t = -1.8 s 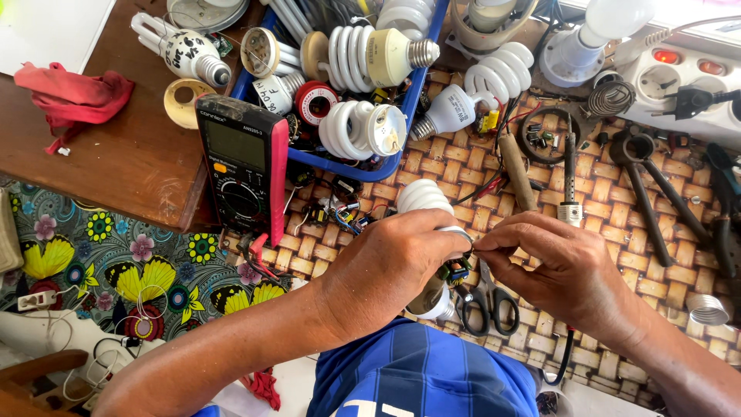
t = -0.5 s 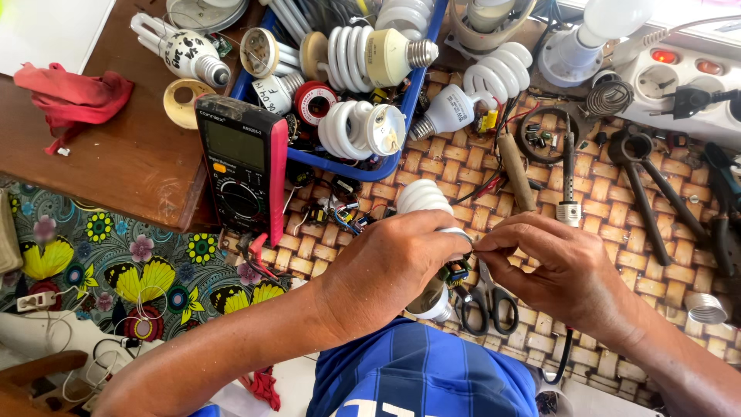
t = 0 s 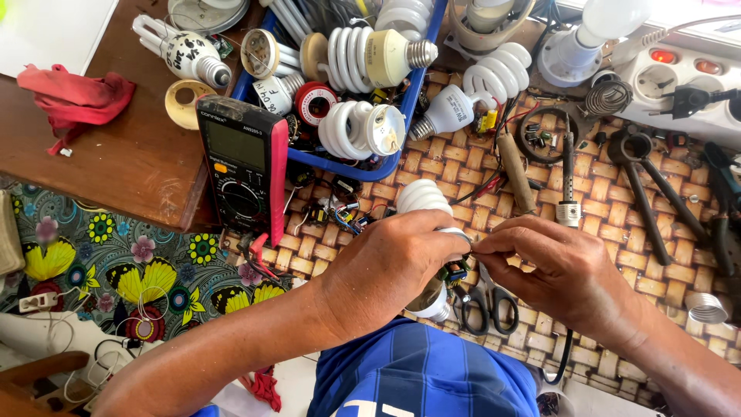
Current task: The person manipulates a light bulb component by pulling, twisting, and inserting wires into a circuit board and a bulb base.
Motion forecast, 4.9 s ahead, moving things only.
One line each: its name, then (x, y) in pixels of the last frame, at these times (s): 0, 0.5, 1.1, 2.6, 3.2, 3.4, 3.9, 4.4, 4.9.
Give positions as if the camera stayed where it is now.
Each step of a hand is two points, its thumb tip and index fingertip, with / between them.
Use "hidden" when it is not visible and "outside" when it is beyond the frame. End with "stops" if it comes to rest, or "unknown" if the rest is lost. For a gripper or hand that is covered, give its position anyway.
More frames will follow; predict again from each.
white spiral bulb with wired circuit board and base: (431, 214) (430, 213) (428, 213) (415, 196) (410, 190) stops
left hand: (445, 255)/(460, 262) (445, 257)/(455, 264) (445, 252)/(454, 263) (429, 235)/(434, 248) (442, 227)/(440, 243) (446, 226)/(444, 240) (454, 220)/(450, 233) stops
right hand: (481, 259)/(484, 253) (482, 258)/(478, 249) (479, 262)/(477, 248) (462, 228)/(460, 231) (465, 226)/(468, 232) (467, 226)/(468, 231) (468, 224)/(471, 228) stops

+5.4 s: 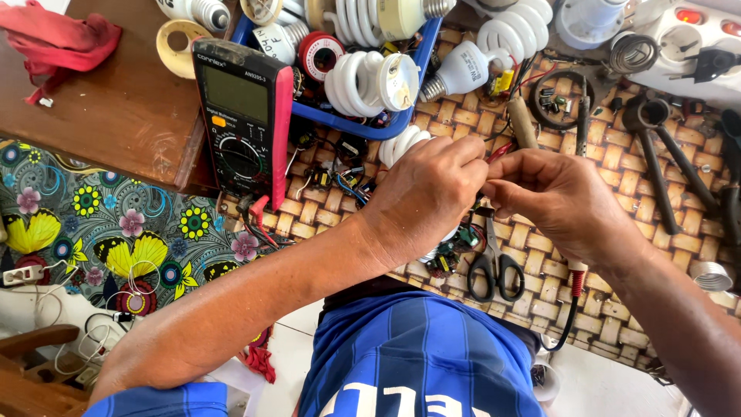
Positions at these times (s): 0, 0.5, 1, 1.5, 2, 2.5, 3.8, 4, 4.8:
white spiral bulb with wired circuit board and base: (411, 151) (409, 152) (408, 151) (404, 149) (437, 185) (434, 185) (408, 163) (414, 168) (405, 164)
left hand: (467, 177)/(465, 188) (471, 178)/(470, 185) (473, 172)/(471, 184) (468, 177)/(470, 180) (464, 170)/(462, 174) (464, 170)/(468, 173) (473, 180)/(478, 191) (468, 180)/(476, 200) (471, 190)/(474, 189)
right hand: (487, 189)/(482, 186) (488, 191)/(487, 190) (502, 196)/(494, 190) (495, 169)/(496, 169) (487, 169)/(490, 165) (484, 179)/(483, 173) (492, 188)/(495, 207) (492, 193)/(505, 212) (492, 192)/(493, 180)

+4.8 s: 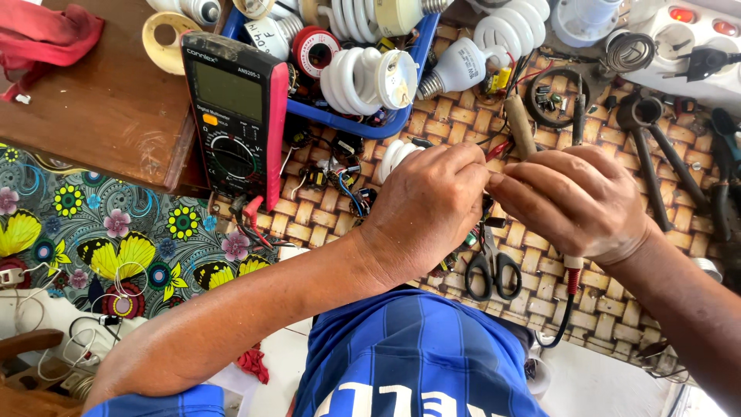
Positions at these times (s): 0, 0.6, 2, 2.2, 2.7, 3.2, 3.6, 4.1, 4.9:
white spiral bulb with wired circuit board and base: (405, 164) (406, 161) (413, 160) (410, 163) (419, 162) (422, 160) (456, 174) (458, 167) (473, 152)
left hand: (472, 190)/(475, 190) (457, 187)/(467, 196) (466, 196)/(467, 202) (460, 189)/(469, 201) (475, 183)/(476, 201) (481, 183)/(485, 184) (479, 166)/(498, 160) (493, 157)/(498, 150) (493, 168)/(518, 153)
right hand: (493, 193)/(495, 181) (487, 182)/(494, 184) (491, 201)/(496, 191) (490, 201)/(500, 188) (494, 195)/(496, 214) (510, 181)/(508, 188) (545, 157)/(534, 157) (524, 173)/(516, 154) (530, 171)/(529, 171)

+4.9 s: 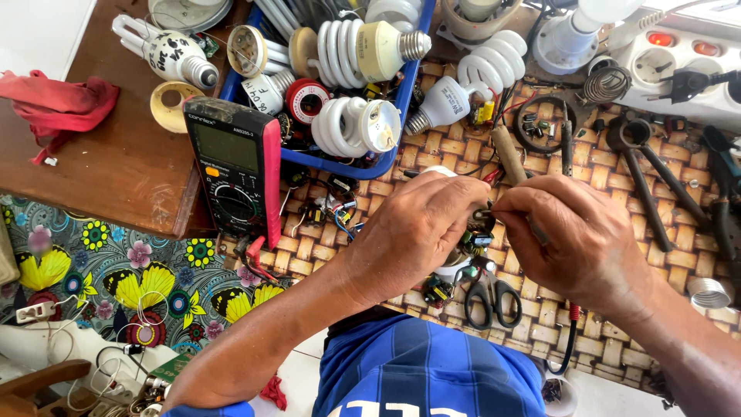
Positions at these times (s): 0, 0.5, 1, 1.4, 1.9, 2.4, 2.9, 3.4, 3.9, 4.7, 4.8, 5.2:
white spiral bulb with wired circuit board and base: (447, 192) (454, 190) (420, 195) (418, 193) (417, 192) (413, 191) (416, 188) (422, 191) (445, 213) (449, 205) (450, 201) (458, 177)
left hand: (467, 207)/(487, 194) (478, 210)/(497, 206) (453, 208)/(461, 198) (458, 207)/(465, 200) (452, 205)/(463, 205) (460, 213)/(460, 216) (469, 217)/(470, 211) (455, 215)/(475, 209) (459, 220)/(464, 205) (467, 217)/(464, 198) (471, 212)/(466, 198) (518, 273)/(469, 191)
right hand: (503, 208)/(503, 208) (511, 210)/(511, 200) (520, 209)/(519, 196) (481, 220)/(478, 216) (532, 207)/(535, 191) (498, 229)/(494, 216) (480, 227)/(477, 216) (474, 221)/(475, 202) (487, 214)/(487, 207) (493, 201)/(492, 203) (494, 198)/(490, 201) (494, 177)/(488, 192)

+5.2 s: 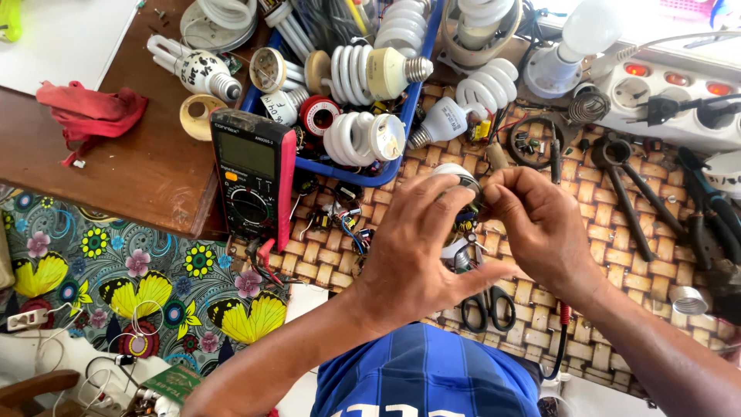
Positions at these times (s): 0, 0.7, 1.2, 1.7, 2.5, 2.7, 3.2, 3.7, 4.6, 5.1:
white spiral bulb with wired circuit board and base: (459, 185) (463, 170) (467, 167) (471, 157) (471, 156) (472, 154) (476, 154) (477, 156) (480, 153) (483, 150)
left hand: (512, 269)/(469, 196) (472, 193)/(463, 177) (480, 190)/(468, 176) (464, 177)/(471, 172) (461, 180)/(463, 173) (473, 187)/(463, 177) (485, 188)/(481, 176) (496, 186)/(494, 177) (499, 187)/(497, 186) (499, 182)/(499, 180)
right hand: (491, 187)/(485, 200) (488, 173)/(485, 188) (492, 174)/(488, 188) (490, 174)/(487, 190) (494, 171)/(493, 180) (494, 171)/(493, 182) (505, 171)/(503, 181) (509, 166)/(508, 174) (519, 182)/(518, 177) (520, 184)/(527, 172)

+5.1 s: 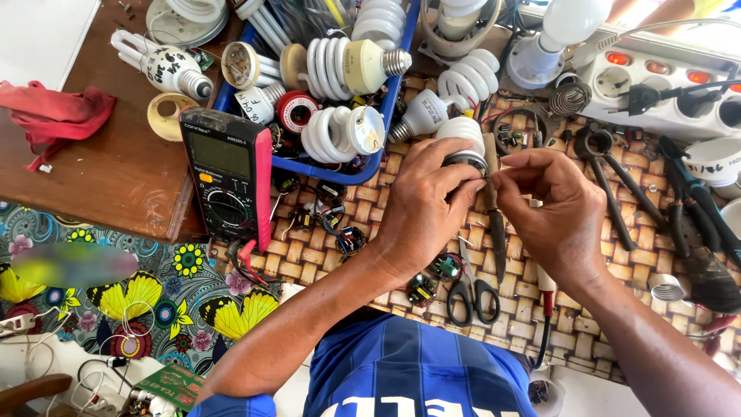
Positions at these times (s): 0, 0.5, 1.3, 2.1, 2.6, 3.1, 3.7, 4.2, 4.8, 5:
white spiral bulb with wired circuit board and base: (462, 144) (463, 142) (466, 142) (466, 141) (465, 138) (466, 139) (469, 138) (470, 136) stops
right hand: (500, 178)/(507, 165) (496, 187)/(504, 169) (495, 183)/(507, 168) (495, 182)/(502, 173) (504, 186)/(507, 173) (497, 189)/(500, 183) (501, 182)/(506, 180) stops

